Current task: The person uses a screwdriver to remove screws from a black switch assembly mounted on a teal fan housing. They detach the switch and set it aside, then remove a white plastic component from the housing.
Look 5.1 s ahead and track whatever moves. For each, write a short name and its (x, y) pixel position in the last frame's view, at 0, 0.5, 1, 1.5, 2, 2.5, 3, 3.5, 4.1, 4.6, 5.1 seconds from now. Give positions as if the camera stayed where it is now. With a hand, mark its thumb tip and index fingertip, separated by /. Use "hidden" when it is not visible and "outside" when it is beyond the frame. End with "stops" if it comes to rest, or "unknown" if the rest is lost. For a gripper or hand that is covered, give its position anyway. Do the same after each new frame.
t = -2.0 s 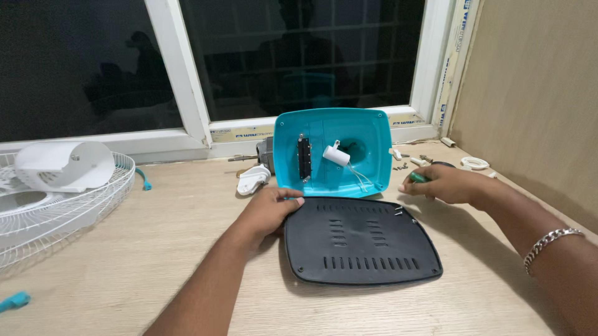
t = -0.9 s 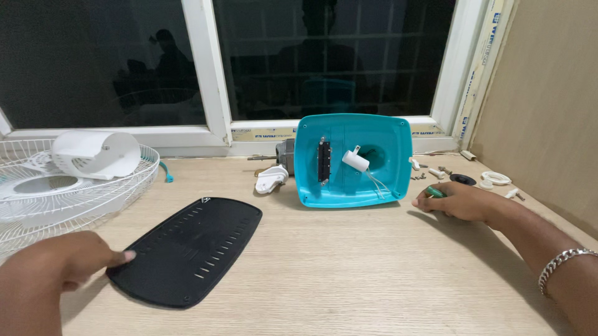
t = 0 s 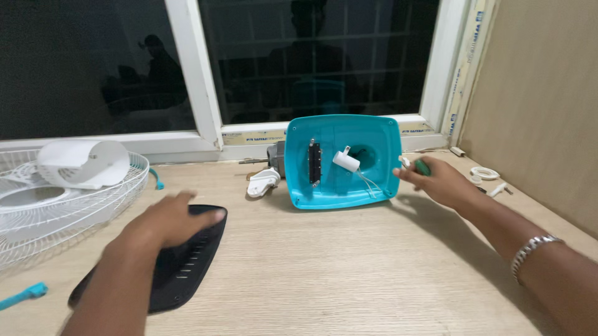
green-handled screwdriver: (421, 167) (405, 137) (442, 102) (366, 154) (356, 156) (353, 162) (352, 161) (349, 162) (347, 151) (340, 155) (333, 159)
teal fan housing: (343, 161) (341, 162) (353, 171) (350, 175) (351, 175) (350, 176) (351, 176) (350, 176) stops
left hand: (220, 216)/(191, 197) (298, 158)/(291, 156) (310, 152)/(284, 130) (330, 172)/(313, 145) (322, 164)/(318, 149) (323, 163)/(317, 153) (324, 162)/(317, 154) (323, 162)/(316, 153) (323, 162)/(317, 153) (318, 163)/(313, 154) (316, 161)/(313, 153)
right hand: (394, 174)/(408, 179) (383, 137)/(391, 135) (428, 89)/(424, 95) (353, 160)/(359, 154) (342, 162)/(349, 151) (335, 166)/(348, 159) (335, 164)/(348, 161) (331, 165)/(344, 159) (335, 157)/(335, 127) (332, 166)/(322, 155) (329, 170)/(324, 147)

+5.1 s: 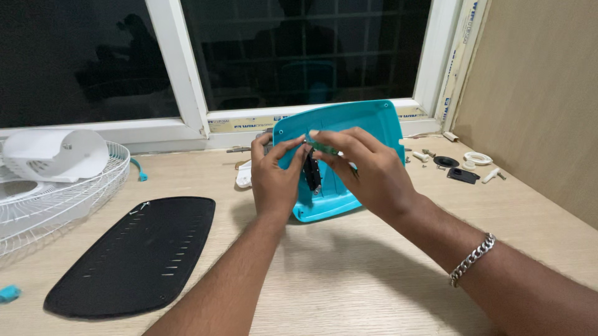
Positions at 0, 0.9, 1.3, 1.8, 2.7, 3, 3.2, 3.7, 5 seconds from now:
green-handled screwdriver: (324, 147) (325, 143) hidden hidden (326, 138) (321, 139) (325, 143) (335, 150) (372, 156)
left hand: (306, 149)/(302, 140) (309, 148)/(305, 141) (304, 148)/(301, 141) (304, 148)/(300, 141) (307, 147)/(303, 142) (311, 148)/(302, 142) (313, 153)/(303, 142) (318, 156)/(301, 132) (343, 156)/(337, 145)
right hand: (319, 159)/(314, 135) (323, 155)/(315, 126) (323, 158)/(307, 136) (318, 164)/(307, 140) (323, 151)/(324, 102) (324, 144)/(312, 107) (324, 151)/(306, 115) (330, 161)/(322, 143) (359, 161)/(376, 156)

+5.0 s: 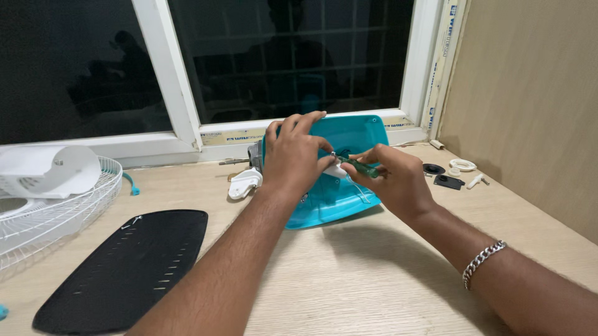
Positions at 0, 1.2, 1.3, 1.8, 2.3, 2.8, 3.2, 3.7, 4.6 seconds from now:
green-handled screwdriver: (361, 166) (360, 161) (355, 160) (356, 157) (341, 157) (359, 151) hidden hidden hidden
right hand: (349, 171)/(364, 166) (346, 168)/(361, 149) (346, 170)/(352, 148) (349, 167)/(347, 151) (351, 173)/(337, 152) (357, 159)/(355, 129) (347, 168)/(337, 149) (344, 170)/(337, 149) (341, 171)/(330, 155)

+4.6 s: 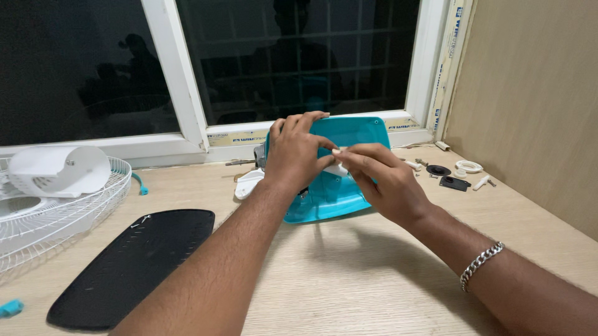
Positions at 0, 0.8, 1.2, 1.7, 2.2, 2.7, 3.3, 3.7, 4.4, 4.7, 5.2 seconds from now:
green-handled screwdriver: hidden (348, 149) (361, 146) (378, 143) (371, 162) (363, 182) (364, 181) (370, 167) (358, 159) (357, 156) (346, 162)
teal fan housing: (329, 169) (327, 169) (328, 169) (326, 169) (328, 169) (334, 168) (334, 168) (334, 168) (339, 172) (341, 174) (344, 176)
small silver screw: hidden hidden hidden hidden (339, 154) (248, 149) hidden hidden (197, 239) stops
left hand: (335, 164)/(331, 154) (334, 166)/(331, 155) (335, 164)/(330, 155) (337, 166)/(332, 154) (339, 163)/(331, 157) (252, 156)/(245, 154) (201, 240)/(203, 227) (259, 167)/(256, 175) (306, 155)/(301, 137) (313, 160)/(310, 149) (316, 162)/(310, 153)
right hand: (346, 171)/(335, 155) (348, 168)/(339, 156) (347, 168)/(337, 153) (377, 141)/(376, 121) (357, 164)/(356, 146) (346, 184)/(348, 171) (347, 183)/(348, 179) (364, 164)/(353, 171) (353, 165)/(349, 152) (344, 159)/(353, 154) (329, 166)/(342, 162)

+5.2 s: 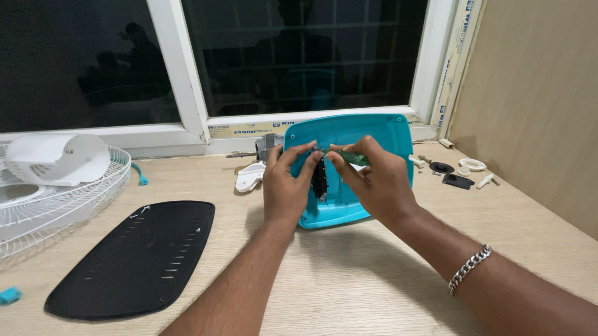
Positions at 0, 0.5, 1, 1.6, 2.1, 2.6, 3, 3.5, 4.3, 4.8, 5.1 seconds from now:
green-handled screwdriver: (351, 157) (346, 161) (347, 155) (343, 152) (339, 148) hidden hidden hidden (321, 146) (322, 161) (323, 170)
right hand: (334, 161)/(347, 157) (331, 164)/(344, 162) (331, 158)/(347, 150) (326, 156)/(334, 143) (331, 153)/(329, 136) (332, 154)/(330, 129) (330, 153)/(321, 129) (329, 165)/(313, 144) (329, 151)/(320, 131) (321, 171)/(299, 160) (322, 180)/(312, 160)

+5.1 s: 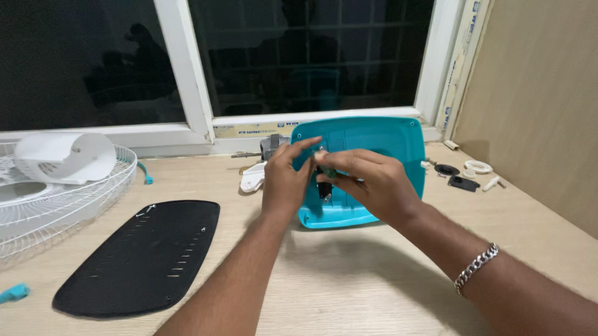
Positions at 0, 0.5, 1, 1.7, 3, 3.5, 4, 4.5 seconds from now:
green-handled screwdriver: (329, 171) (373, 149) (356, 159) (359, 153) (340, 152) (330, 151) (336, 158) (343, 158)
left hand: (317, 157)/(320, 138) (322, 171)/(308, 139) (329, 173)/(319, 146) (332, 174)/(322, 147) (326, 155)/(324, 153) (317, 155)/(314, 153) (316, 155)/(313, 151) (314, 156)/(310, 146)
right hand: (327, 181)/(319, 160) (366, 153)/(371, 144) (345, 163)/(365, 157) (349, 159)/(362, 149) (339, 164)/(335, 131) (335, 163)/(325, 137) (331, 169)/(328, 138) (330, 167)/(333, 152)

